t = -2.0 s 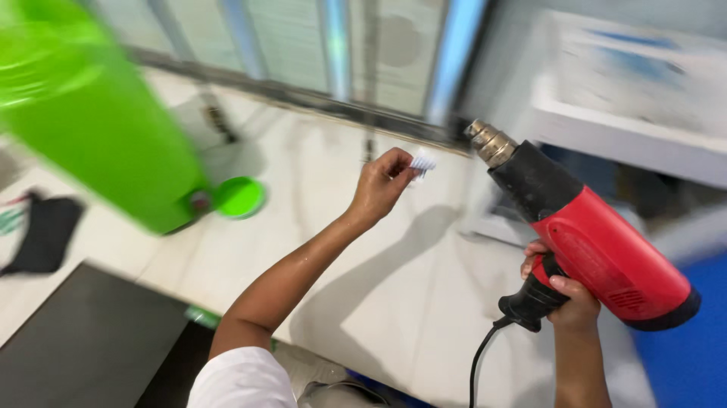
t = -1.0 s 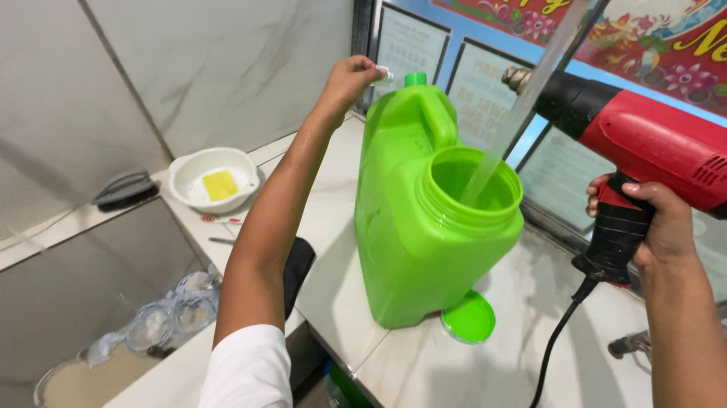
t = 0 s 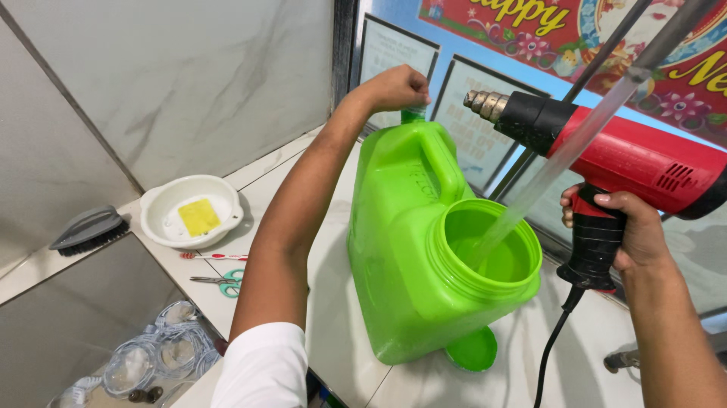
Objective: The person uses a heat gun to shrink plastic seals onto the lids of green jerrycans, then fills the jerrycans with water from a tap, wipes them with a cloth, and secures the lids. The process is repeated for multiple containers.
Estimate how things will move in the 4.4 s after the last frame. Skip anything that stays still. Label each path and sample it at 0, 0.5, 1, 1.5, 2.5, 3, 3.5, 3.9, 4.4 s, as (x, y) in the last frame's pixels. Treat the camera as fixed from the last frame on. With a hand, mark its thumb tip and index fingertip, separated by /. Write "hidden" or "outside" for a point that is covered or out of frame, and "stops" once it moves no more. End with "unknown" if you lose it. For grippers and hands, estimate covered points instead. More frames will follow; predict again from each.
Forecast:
red and black heat gun: (608, 147) (600, 145) (572, 128) (572, 125) (647, 212) outside hidden hidden hidden
left hand: (430, 102)/(420, 104) (424, 110)/(418, 92) (421, 118)/(408, 86) (413, 87)/(397, 85) (439, 259)/(451, 238) (676, 403)/(687, 399) (522, 376)/(531, 369) outside outside
right hand: (604, 200)/(575, 195) (595, 195)/(569, 187) (567, 177)/(556, 175) (567, 169)/(557, 167) (632, 271)/(621, 242) outside (721, 352)/(724, 317) outside outside

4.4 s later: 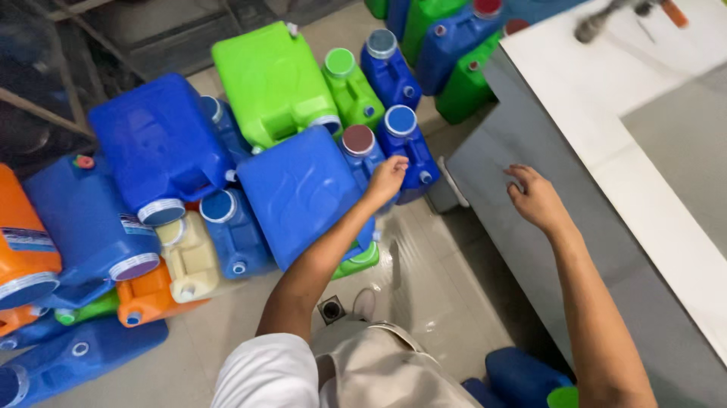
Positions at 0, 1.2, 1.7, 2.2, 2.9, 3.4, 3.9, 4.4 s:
green jerrycan with blue lid: (273, 85) (270, 72) outside outside outside outside stops
left hand: (411, 159)/(414, 151) (296, 116)/(294, 113) outside outside outside outside outside outside
right hand: (509, 185)/(505, 169) (368, 78)/(361, 73) (463, 40)/(458, 24) outside outside outside outside outside

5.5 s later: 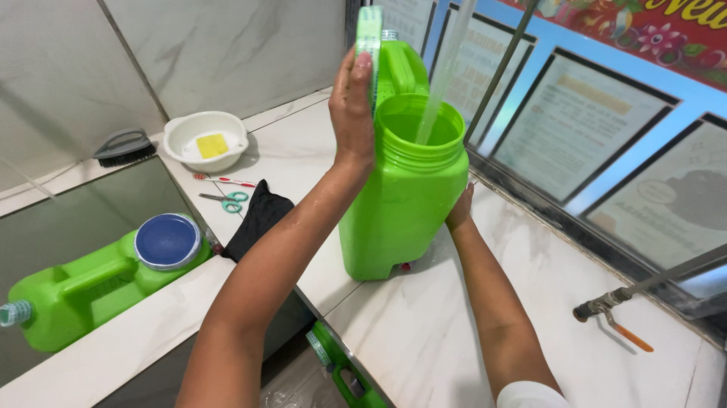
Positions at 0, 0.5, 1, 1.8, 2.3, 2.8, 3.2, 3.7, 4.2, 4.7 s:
round green lid: (369, 51) (381, 59) (378, 56) (378, 56) (379, 59) (381, 58) (381, 60) (382, 60) (378, 61) (363, 231)
left hand: (357, 59)/(365, 43) (362, 66)/(378, 54) (359, 66)/(372, 53) (360, 71)/(377, 58) (359, 69)/(379, 60) (362, 69)/(380, 59) (364, 71)/(382, 61) (363, 70)/(384, 59) (360, 73)/(384, 64) (344, 298)/(351, 223)
right hand: (419, 182)/(434, 155) (437, 170)/(432, 161) (430, 190)/(440, 167) (444, 201)/(452, 178) (423, 188)/(436, 159) (423, 181)/(436, 154) (423, 181)/(436, 155) (424, 183)/(436, 156) (425, 181)/(437, 156) (446, 210)/(452, 179)

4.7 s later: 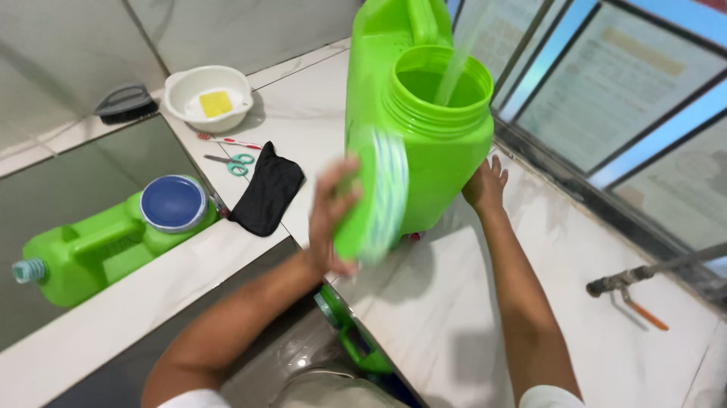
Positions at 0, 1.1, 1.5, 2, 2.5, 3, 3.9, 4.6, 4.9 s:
round green lid: (373, 198) (448, 275) stops
black and blue cloth: (267, 190) (223, 177) (61, 92) outside outside (2, 123) (45, 137) (140, 161) (203, 218)
left hand: (351, 268)/(360, 189) (300, 198)/(292, 192) (146, 80)/(157, 95) (70, 127)/(79, 134) outside/(21, 128) (71, 111)/(135, 132) (163, 160)/(164, 166) (244, 128)/(246, 122) (291, 182)/(303, 180)
right hand: (461, 176)/(470, 143) (290, 164)/(301, 170) (152, 56)/(157, 54) (30, 114)/(37, 121) (87, 146)/(83, 116) (100, 127)/(120, 126) (115, 119)/(131, 134) (262, 174)/(279, 148) (330, 208)/(344, 206)

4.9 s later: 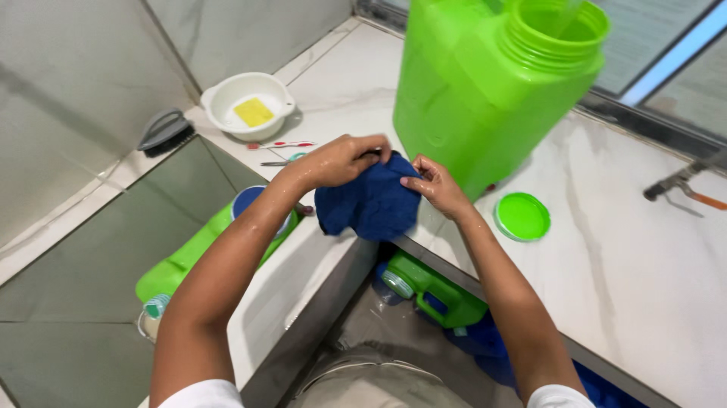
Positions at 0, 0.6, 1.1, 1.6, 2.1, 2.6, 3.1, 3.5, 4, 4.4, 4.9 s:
black and blue cloth: (369, 198) (470, 208) (557, 137) (531, 138) (538, 107) outside (489, 51) (513, 124) (430, 151) (439, 29) (404, 67)
left hand: (371, 164)/(381, 158) (484, 193)/(497, 164) (445, 172)/(446, 157) (414, 145)/(412, 131) (421, 115)/(404, 91) (417, 120)/(390, 95) (407, 122)/(388, 97) (441, 143)/(419, 114) (443, 157)/(423, 131) (458, 48)/(468, 21) (417, 73)/(410, 43)
right hand: (400, 182)/(412, 177) (498, 226)/(469, 217) (598, 163)/(594, 124) (505, 148)/(553, 126) (551, 87)/(524, 71) outside (465, 123)/(446, 125) (469, 147)/(515, 108) (516, 164)/(539, 138) (562, 132)/(561, 108) (570, 138)/(568, 118)

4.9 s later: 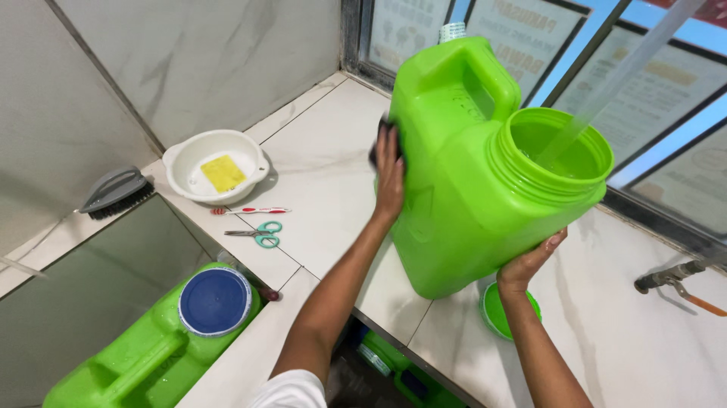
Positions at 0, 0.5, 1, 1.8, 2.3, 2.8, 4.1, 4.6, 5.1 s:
round green lid: (505, 311) (505, 311) (505, 311) (495, 301) (594, 337) (573, 290) (435, 107) (480, 62) (491, 64)
black and blue cloth: (386, 147) (399, 68) (379, 178) (414, 330) (486, 209) (570, 235) stops
left hand: (399, 155)/(393, 123) (447, 21)/(442, 29) (380, 148)/(394, 154) (438, 347)/(434, 318) (499, 204)/(482, 185) (590, 223)/(582, 214) (410, 99)/(421, 68) (475, 67)/(447, 38) (479, 66)/(460, 45)
right hand: (557, 237)/(554, 212) (559, 243)/(553, 220) (554, 243)/(551, 225) (528, 292)/(523, 287) (635, 340)/(625, 333) (610, 295)/(599, 289) (472, 173)/(475, 153) (469, 171)/(472, 154) (477, 188)/(479, 167)

